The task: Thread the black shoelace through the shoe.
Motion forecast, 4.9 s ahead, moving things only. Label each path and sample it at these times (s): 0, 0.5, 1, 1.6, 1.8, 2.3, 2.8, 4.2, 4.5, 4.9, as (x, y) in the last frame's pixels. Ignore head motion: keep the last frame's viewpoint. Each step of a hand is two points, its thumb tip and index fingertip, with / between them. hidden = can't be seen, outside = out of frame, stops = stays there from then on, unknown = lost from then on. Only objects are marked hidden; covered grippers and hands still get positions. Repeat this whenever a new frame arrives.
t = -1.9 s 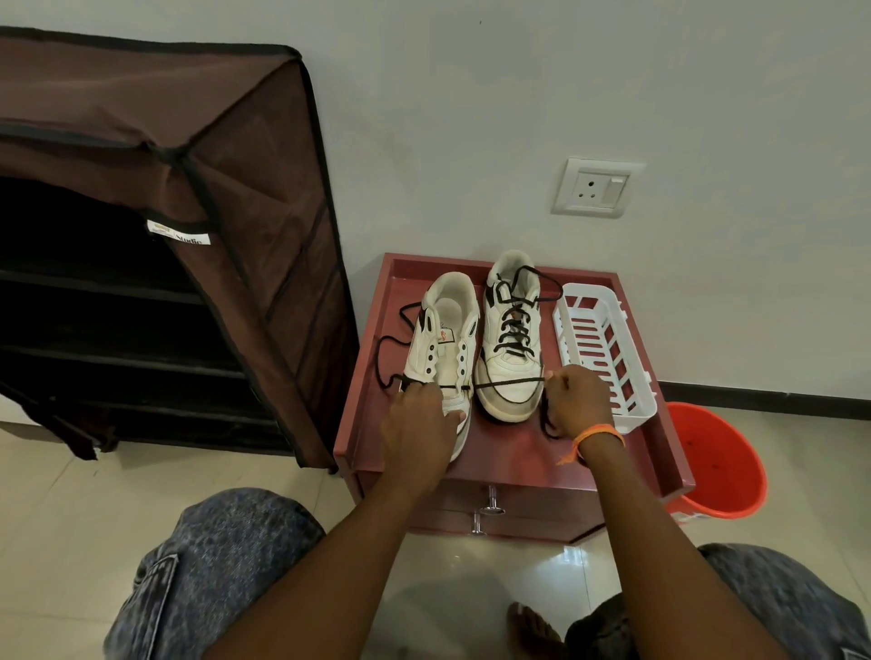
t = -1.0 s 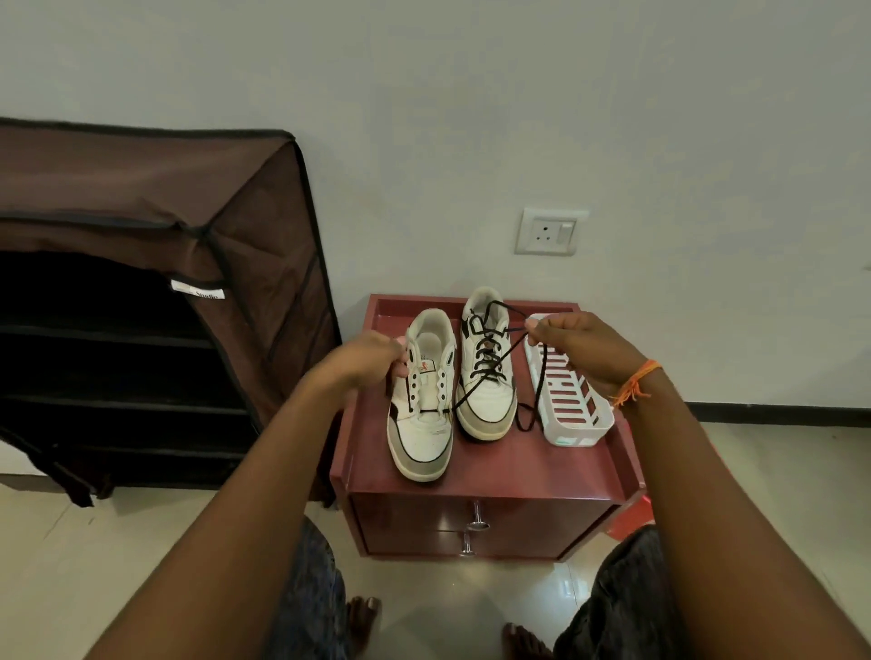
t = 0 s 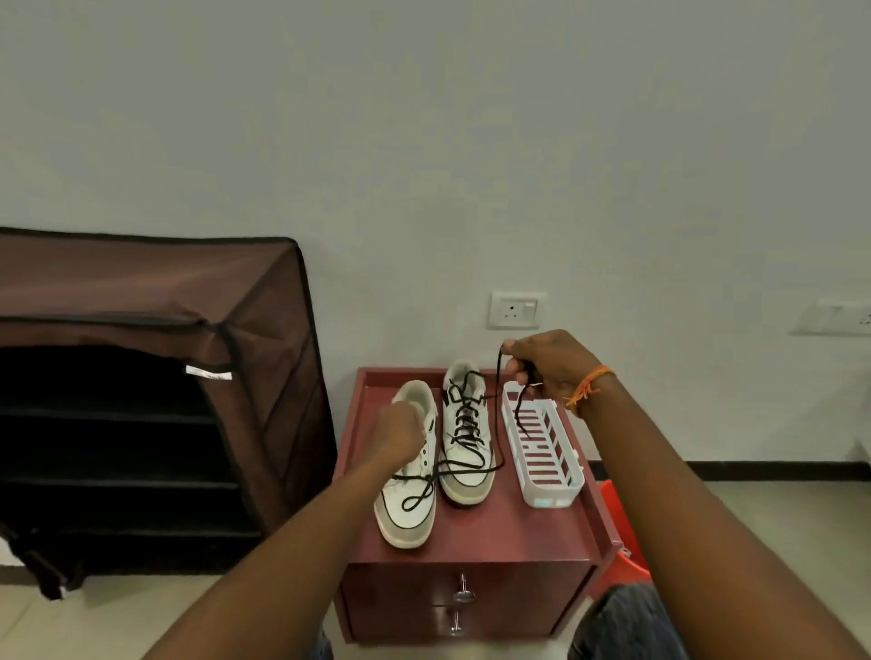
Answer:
black shoelace: (456, 471) (500, 469) (495, 465) (463, 506) (459, 503) (458, 502) (456, 495) (443, 397) (423, 320) (384, 299)
left hand: (413, 431)/(419, 437) (461, 427)/(450, 438) (504, 439)/(498, 447) (471, 448)/(458, 452) (454, 437)/(445, 444) (456, 430)/(453, 431) (446, 415)/(445, 415) (423, 304)/(435, 310) (404, 156)/(416, 171) (369, 143)/(382, 165)
right hand: (509, 348)/(508, 355) (521, 374)/(520, 383) (516, 384)/(514, 385) (497, 451)/(481, 421) (464, 453)/(450, 431) (465, 426)/(452, 434) (452, 430)/(445, 441) (444, 408)/(434, 414) (426, 361)/(414, 371) (400, 330)/(385, 326)

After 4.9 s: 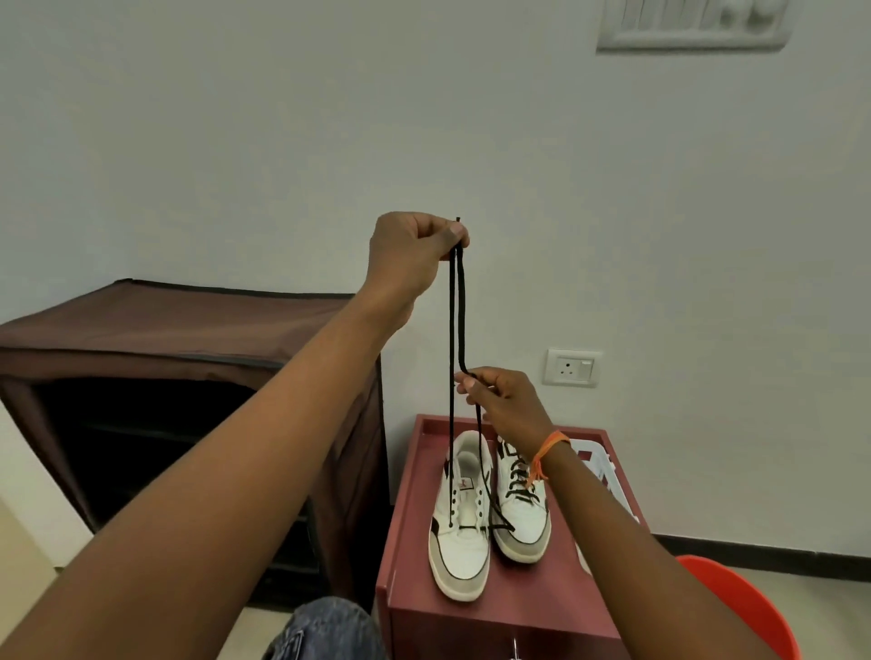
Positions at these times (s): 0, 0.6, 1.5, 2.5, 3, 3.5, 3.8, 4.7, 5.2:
black shoelace: (457, 354) (462, 604) (444, 618) (498, 349) (495, 351) (481, 496) (468, 524) (460, 537) (462, 551)
left hand: (455, 229)/(464, 245) (431, 514)/(425, 524) (416, 507)/(412, 517) (496, 226)/(502, 242) (506, 170)/(512, 185) (438, 367)/(443, 383) (407, 485)/(409, 484) (458, 513)/(450, 519) (459, 515)/(460, 515)
right hand: (467, 381)/(454, 377) (475, 518)/(485, 528) (468, 523)/(488, 526) (518, 347)/(474, 361) (505, 246)/(477, 250) (514, 405)/(503, 400) (503, 475)/(498, 478) (480, 510)/(479, 502) (473, 514)/(472, 513)

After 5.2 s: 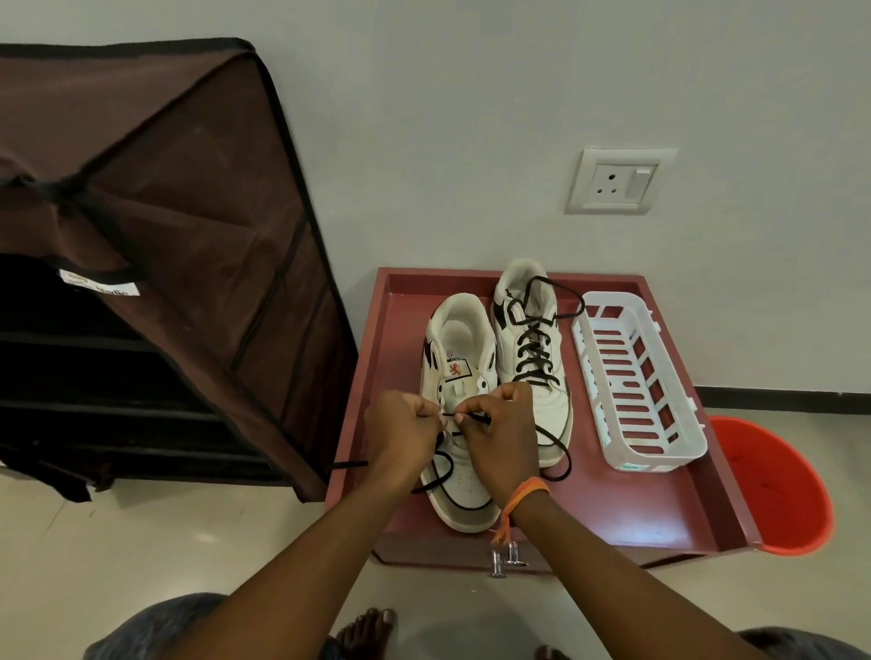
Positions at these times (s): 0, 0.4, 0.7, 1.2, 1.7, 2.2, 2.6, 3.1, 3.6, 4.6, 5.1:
black shoelace: (446, 465) (443, 468) (442, 466) (429, 439) (424, 438) (440, 430) (437, 429) (450, 427) (443, 427) (438, 428) (441, 376)
left hand: (441, 416)/(443, 417) (440, 417)/(444, 419) (442, 418)/(444, 420) (359, 365)/(377, 368) (428, 402)/(404, 415) (432, 373)/(432, 382) (418, 368)/(400, 393) (438, 397)/(428, 414) (405, 342)/(399, 356) (445, 406)/(437, 411) (422, 321)/(452, 294)
right hand: (461, 414)/(460, 414) (463, 416)/(459, 422) (457, 419)/(456, 420) (472, 417)/(471, 423) (459, 444)/(465, 432) (504, 410)/(467, 394) (518, 403)/(466, 396) (501, 410)/(465, 396) (513, 402)/(469, 398) (462, 413)/(446, 376) (451, 417)/(446, 407)

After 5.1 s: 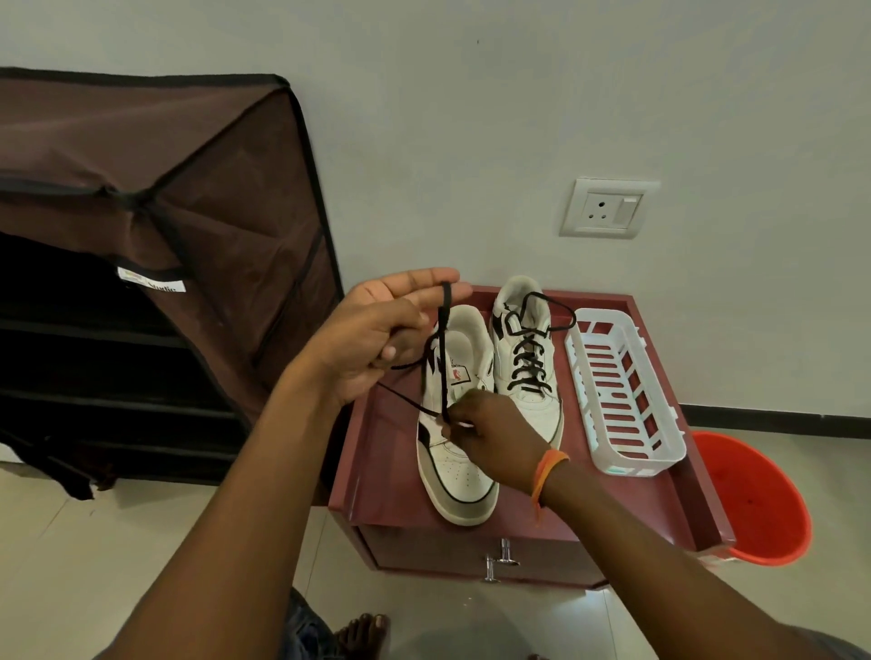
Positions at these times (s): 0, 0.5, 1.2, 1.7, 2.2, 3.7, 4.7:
black shoelace: (444, 374) (455, 415) (446, 334) (447, 426) (445, 426) (477, 428) (474, 433)
left hand: (429, 323)/(456, 300) (478, 357)/(470, 373) (401, 322)/(394, 340) (474, 365)/(473, 357) (479, 386)/(478, 385) (464, 411)/(468, 426) (466, 419)/(469, 423)
right hand: (451, 414)/(447, 405) (474, 357)/(470, 362) (531, 358)/(529, 378) (499, 381)/(487, 379) (488, 389)/(495, 382) (497, 418)/(501, 398) (487, 418)/(493, 406)

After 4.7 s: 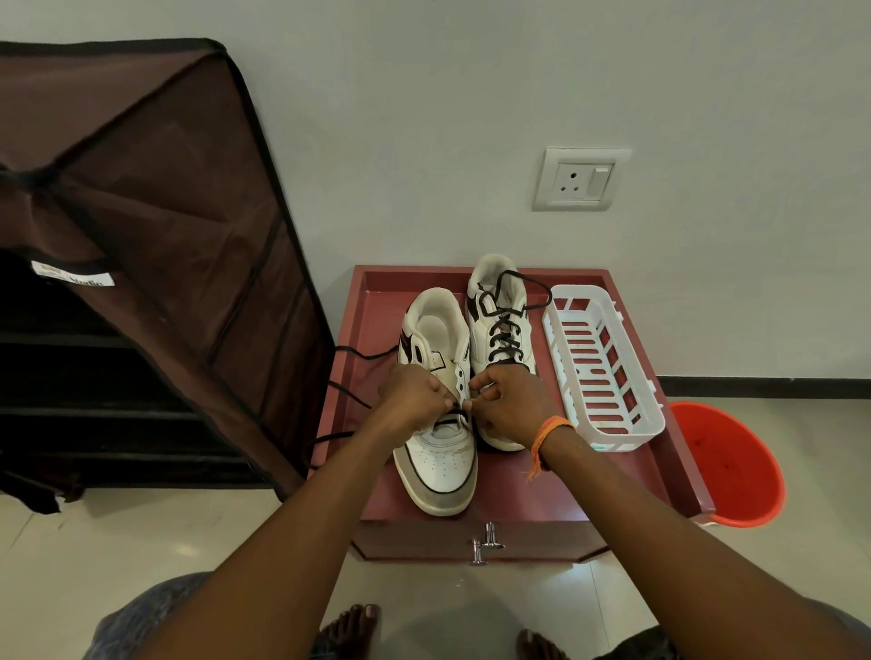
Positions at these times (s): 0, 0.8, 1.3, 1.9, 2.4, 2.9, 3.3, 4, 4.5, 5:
black shoelace: (452, 419) (450, 420) (452, 419) (454, 417) (453, 412) (428, 410) (401, 418) (412, 418) (461, 401) (465, 401)
left hand: (442, 405)/(446, 409) (453, 408)/(452, 407) (446, 408)/(443, 411) (454, 404)/(456, 406) (439, 415)/(439, 388) (446, 464)/(468, 429) (453, 458)/(466, 433) (453, 458)/(464, 445) (448, 454)/(462, 439) (433, 408)/(424, 418)
right hand: (464, 403)/(470, 390) (456, 404)/(467, 409) (472, 406)/(472, 420) (478, 414)/(469, 405) (479, 406)/(477, 412) (579, 346)/(573, 341) (471, 407)/(466, 409) (474, 407)/(468, 407) (609, 364)/(604, 357) (572, 385)/(562, 375)

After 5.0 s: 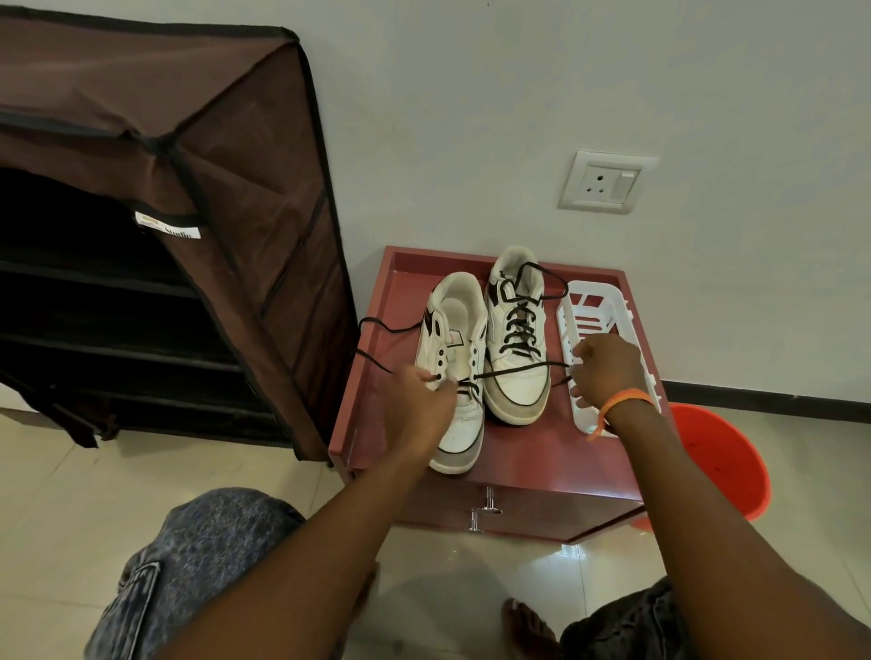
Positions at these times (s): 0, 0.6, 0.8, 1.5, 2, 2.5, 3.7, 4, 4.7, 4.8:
black shoelace: (479, 377) (461, 383) (461, 381) (482, 364) (494, 334) (451, 374) (462, 386) stops
left hand: (452, 376)/(442, 386) (411, 343)/(430, 351) (434, 293)/(458, 305) (427, 354)/(437, 368) (496, 348)/(498, 353) (427, 335)/(413, 346) (451, 358)/(463, 356) (459, 363)/(466, 355) (468, 361)/(471, 350) (467, 354)/(473, 356)
right hand: (579, 371)/(571, 361) (502, 374)/(498, 381) (502, 311)/(486, 340) (601, 298)/(595, 300) (522, 303)/(511, 303) (497, 331)/(489, 339) (477, 375)/(485, 364) (466, 376)/(481, 363) (485, 368)/(482, 370) (498, 362)/(493, 368)

